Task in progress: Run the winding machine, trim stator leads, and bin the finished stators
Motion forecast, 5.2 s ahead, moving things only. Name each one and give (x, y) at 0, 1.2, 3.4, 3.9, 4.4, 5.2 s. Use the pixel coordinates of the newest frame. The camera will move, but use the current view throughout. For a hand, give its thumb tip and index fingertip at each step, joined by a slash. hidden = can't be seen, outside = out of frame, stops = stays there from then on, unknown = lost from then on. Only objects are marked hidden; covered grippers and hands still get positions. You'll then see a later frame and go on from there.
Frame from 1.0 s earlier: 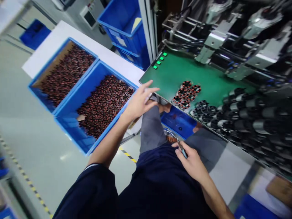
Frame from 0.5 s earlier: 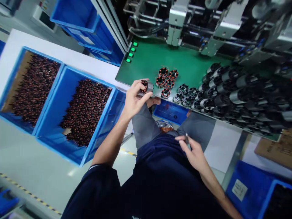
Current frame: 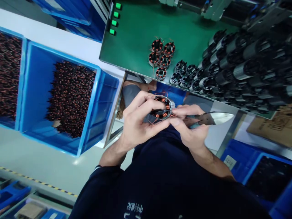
copper-wound stator: (162, 108) (165, 105) (57, 128) hidden hidden hidden
copper-wound stator: (161, 74) (161, 74) (161, 74) (161, 74) (161, 74) (163, 106)
teal-handled wire snips: (206, 120) (179, 124) hidden (160, 123) (186, 123) (195, 110)
left hand: (177, 129)/(167, 112) (173, 113)/(165, 112) (55, 121)/(58, 126) (133, 89)/(133, 75) (166, 85)/(162, 83) (170, 115)/(167, 108)
right hand: (169, 117)/(170, 112) (171, 124)/(168, 122) unknown

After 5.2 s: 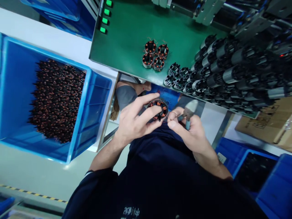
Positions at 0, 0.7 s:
copper-wound stator: (157, 110) (154, 104)
teal-handled wire snips: (188, 114) (184, 134)
left hand: (164, 119)/(161, 112) (157, 110)/(157, 111)
right hand: (168, 120)/(169, 123) (174, 131)/(171, 129)

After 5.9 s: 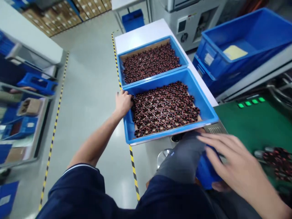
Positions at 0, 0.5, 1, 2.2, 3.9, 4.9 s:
left hand: (131, 101)/(132, 99) (129, 99)/(132, 100) (129, 100)/(131, 101) (142, 117)/(145, 114) unknown
right hand: (204, 146)/(195, 138) (137, 104)/(138, 104) (136, 104)/(137, 104) (168, 135)/(162, 134) outside (230, 196)/(215, 174)

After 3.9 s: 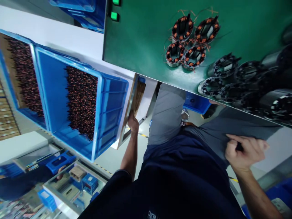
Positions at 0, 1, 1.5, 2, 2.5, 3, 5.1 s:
brown cardboard sheet: hidden (62, 197) (33, 143) outside outside outside (76, 109)
right hand: (233, 139)/(227, 137) (122, 166)/(131, 141) (71, 209)/(94, 174) unknown

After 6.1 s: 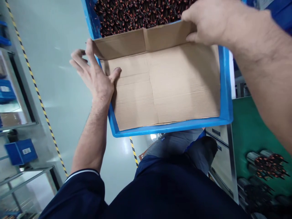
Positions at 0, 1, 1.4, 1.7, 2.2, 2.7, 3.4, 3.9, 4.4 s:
brown cardboard sheet: (156, 79) (154, 88) (148, 88) (149, 85) (149, 83) (148, 85) (149, 88) (158, 92) (165, 89)
left hand: (123, 73)/(96, 50) (164, 67)/(161, 54) (180, 87)/(171, 63) (181, 117)/(181, 88) (191, 118)/(197, 95) (197, 118)/(201, 94) (187, 116)/(184, 87) (155, 97)/(146, 72) (159, 111)/(141, 86)
right hand: (192, 43)/(189, 37) (181, 66)/(198, 47) (182, 67)/(195, 49) (184, 97)/(189, 78) (188, 128)/(198, 118) (197, 127)/(200, 119) (188, 91)/(194, 76) (173, 67)/(185, 50) (135, 80)/(127, 71)

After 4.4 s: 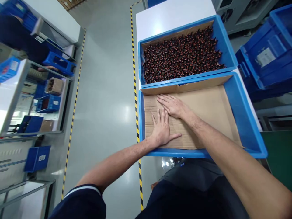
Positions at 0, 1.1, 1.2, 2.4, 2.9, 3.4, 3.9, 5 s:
brown cardboard sheet: (188, 116) (189, 111) (186, 112) (181, 111) (180, 112) (180, 112) (190, 111) (176, 111)
left hand: (182, 134)/(167, 111) (152, 106)/(154, 106) (153, 107)/(155, 107) (154, 107)/(157, 108) (155, 109)/(157, 106) (154, 105)/(155, 104) (145, 103)/(145, 96) (194, 130)/(191, 110)
right hand: (163, 106)/(157, 99) (151, 127)/(149, 120) (153, 133)/(147, 126) (152, 127)/(150, 124) (156, 146)/(150, 143) (194, 146)/(182, 138) (147, 117)/(145, 104) (200, 116)/(212, 105)

